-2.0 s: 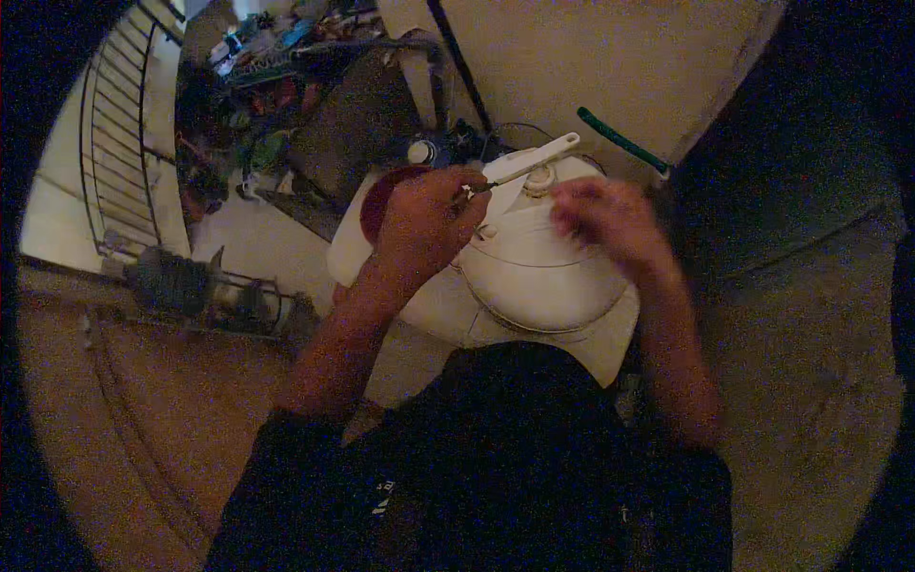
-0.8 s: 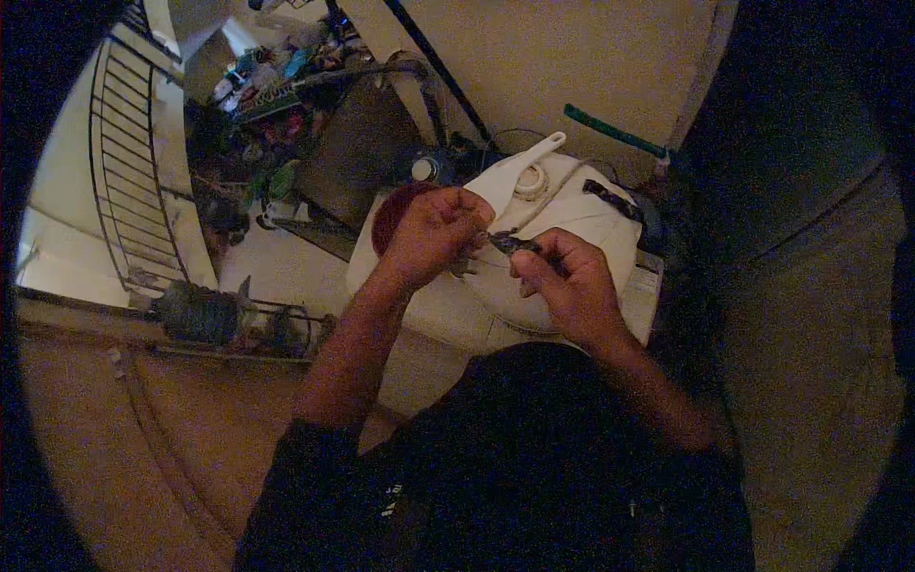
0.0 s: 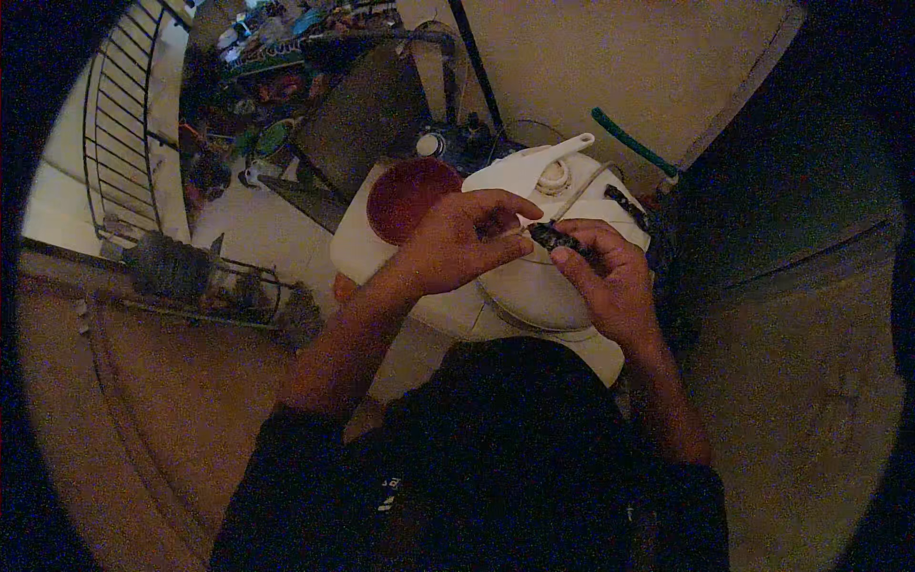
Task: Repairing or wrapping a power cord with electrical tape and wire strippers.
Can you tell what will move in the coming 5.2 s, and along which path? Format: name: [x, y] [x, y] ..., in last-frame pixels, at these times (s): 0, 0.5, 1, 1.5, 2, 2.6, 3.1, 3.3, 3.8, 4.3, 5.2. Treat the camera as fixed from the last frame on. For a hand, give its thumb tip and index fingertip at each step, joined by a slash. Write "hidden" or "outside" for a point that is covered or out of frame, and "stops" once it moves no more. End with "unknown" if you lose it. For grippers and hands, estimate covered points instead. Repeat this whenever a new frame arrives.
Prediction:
beige power cord with plug: [543, 223] [552, 224] [554, 228] [553, 231] [560, 232] [558, 232] [564, 249] [561, 236] [557, 234] [554, 211] [553, 198]
strip of black electrical tape: [552, 237] [564, 246] [550, 255] [545, 258] [552, 256] [552, 258] [562, 272] [556, 257] [552, 247] [546, 218] [547, 208]
left hand: [524, 246]/[531, 221] [536, 239]/[537, 227] [538, 224]/[533, 240] [532, 225]/[531, 237] [534, 226]/[541, 239] [525, 221]/[538, 237] [538, 242]/[547, 254] [525, 231]/[542, 241] [525, 246]/[544, 239] [525, 221]/[528, 220] [539, 208]/[532, 210]
right hand: [557, 256]/[563, 242] [561, 265]/[566, 258] [552, 280]/[564, 272] [548, 278]/[542, 280] [560, 280]/[549, 284] [569, 279]/[555, 289] [608, 308]/[570, 289] [611, 318]/[585, 297] [575, 235]/[567, 219] [568, 212]/[562, 206] [570, 205]/[569, 185]

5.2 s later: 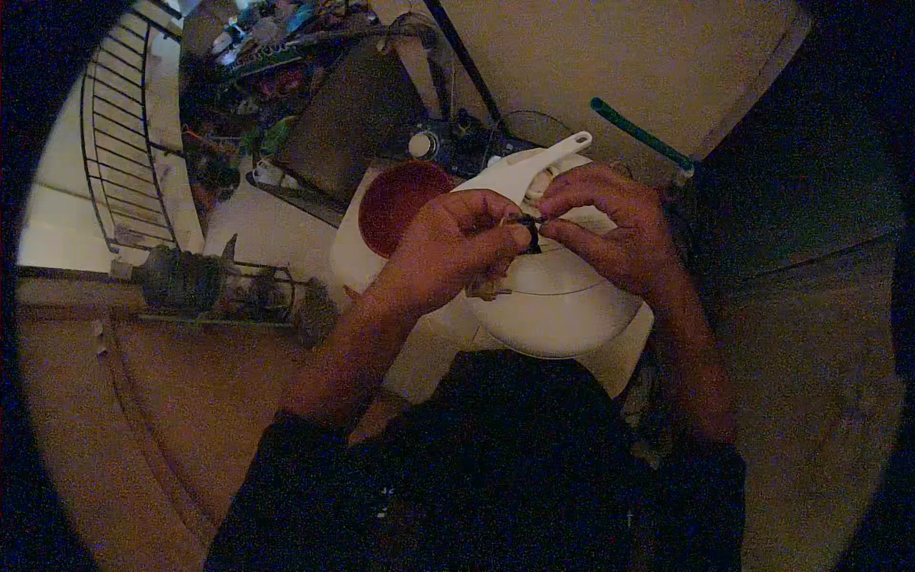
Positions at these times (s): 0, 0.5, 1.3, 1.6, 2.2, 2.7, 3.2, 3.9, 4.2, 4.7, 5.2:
beige power cord with plug: [538, 220] [536, 216] [532, 213] [535, 212] [543, 212] [545, 211] [543, 208] [540, 200] stops
strip of black electrical tape: [530, 233] [521, 201] [529, 187] [533, 184] [538, 188] [543, 185] [546, 182] [547, 174] [535, 173] [529, 178] [523, 168]
left hand: [522, 233]/[515, 233] [508, 216]/[504, 201] [513, 211]/[502, 190] [522, 225]/[509, 211] [525, 222]/[513, 221] [526, 222]/[516, 222] [529, 223]/[515, 217] [508, 218]/[517, 209] [505, 215]/[518, 205] [504, 216]/[508, 210] [502, 193]/[509, 206]
right hand: [557, 229]/[556, 206] [557, 221]/[553, 210] [533, 187]/[528, 152] [540, 182]/[532, 145] [551, 180]/[555, 148] [559, 173]/[571, 152] [564, 168]/[579, 156] [559, 155]/[569, 131] [548, 153]/[543, 138] [531, 158]/[527, 141] [531, 150]/[524, 136]

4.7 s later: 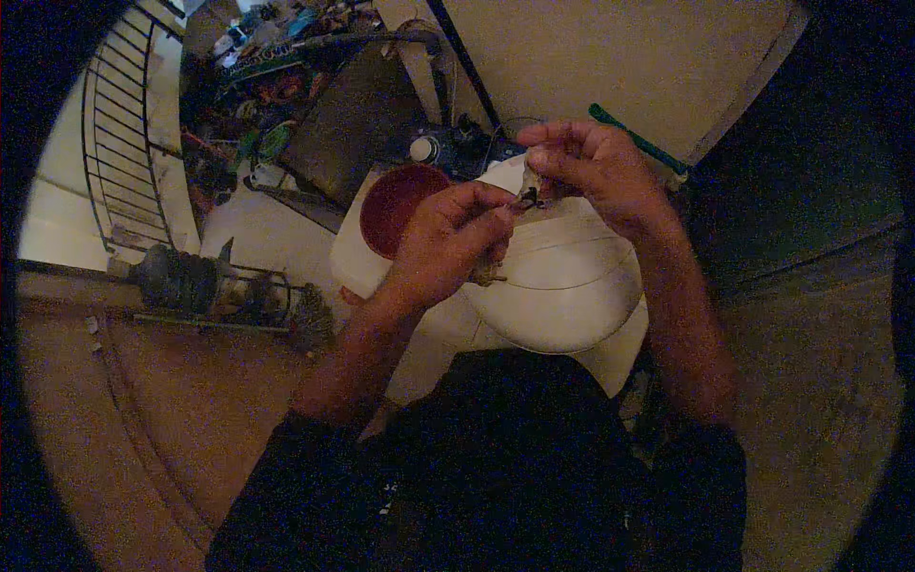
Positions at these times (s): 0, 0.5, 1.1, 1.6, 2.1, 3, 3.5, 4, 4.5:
beige power cord with plug: [536, 203] [535, 197] [533, 191] [531, 184] [529, 182] [522, 202] [522, 191] [530, 202] [539, 198]
strip of black electrical tape: [530, 180] [525, 170] [526, 163] [518, 163] [519, 161] [513, 175] [512, 157] [534, 168] [542, 161]
left hand: [507, 215]/[510, 210] [505, 193]/[511, 206] [510, 189]/[512, 200] [496, 174]/[510, 189] [516, 188]/[506, 187] [498, 195]/[502, 199] [494, 188]/[491, 195] [479, 193]/[515, 202] [522, 214]/[529, 210]
right hand: [533, 160]/[528, 146] [532, 153]/[526, 141] [528, 148]/[519, 129] [523, 147]/[514, 141] [523, 142]/[516, 138] [523, 158]/[501, 154] [550, 163]/[538, 130] [545, 211]/[553, 191] [555, 200]/[562, 191]

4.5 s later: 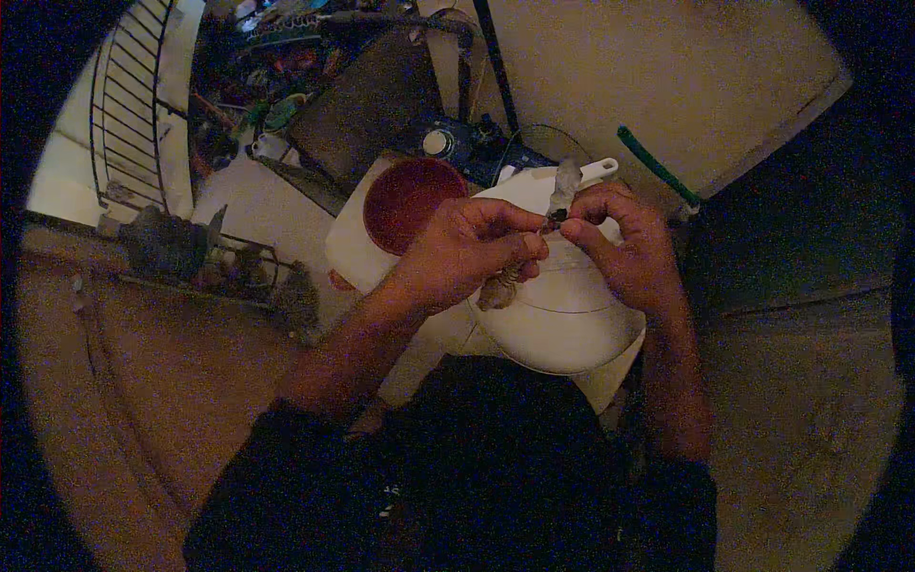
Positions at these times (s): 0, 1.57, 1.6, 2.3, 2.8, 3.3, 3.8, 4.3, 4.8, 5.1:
beige power cord with plug: [553, 226] [559, 221] [558, 221] [554, 218] [555, 220] [559, 220] [560, 216] [568, 215] [567, 209] [568, 206]
strip of black electrical tape: [563, 189] [583, 196] [582, 194] [579, 190] [582, 190] [575, 189] [578, 185] [582, 184] [591, 183] [593, 186]
left hand: [535, 241]/[541, 235] [542, 239]/[532, 222] [542, 238]/[532, 221] [533, 231]/[530, 203] [534, 226]/[533, 201] [537, 225]/[541, 204] [538, 216]/[543, 193] [556, 225]/[540, 211] [558, 222]/[548, 203] [565, 219]/[547, 211]
right hand: [569, 230]/[578, 221] [570, 227]/[576, 213] [570, 226]/[577, 213] [568, 222]/[574, 211] [572, 224]/[574, 210] [579, 222]/[581, 225] [576, 223]/[578, 222] [580, 217]/[582, 219] stops

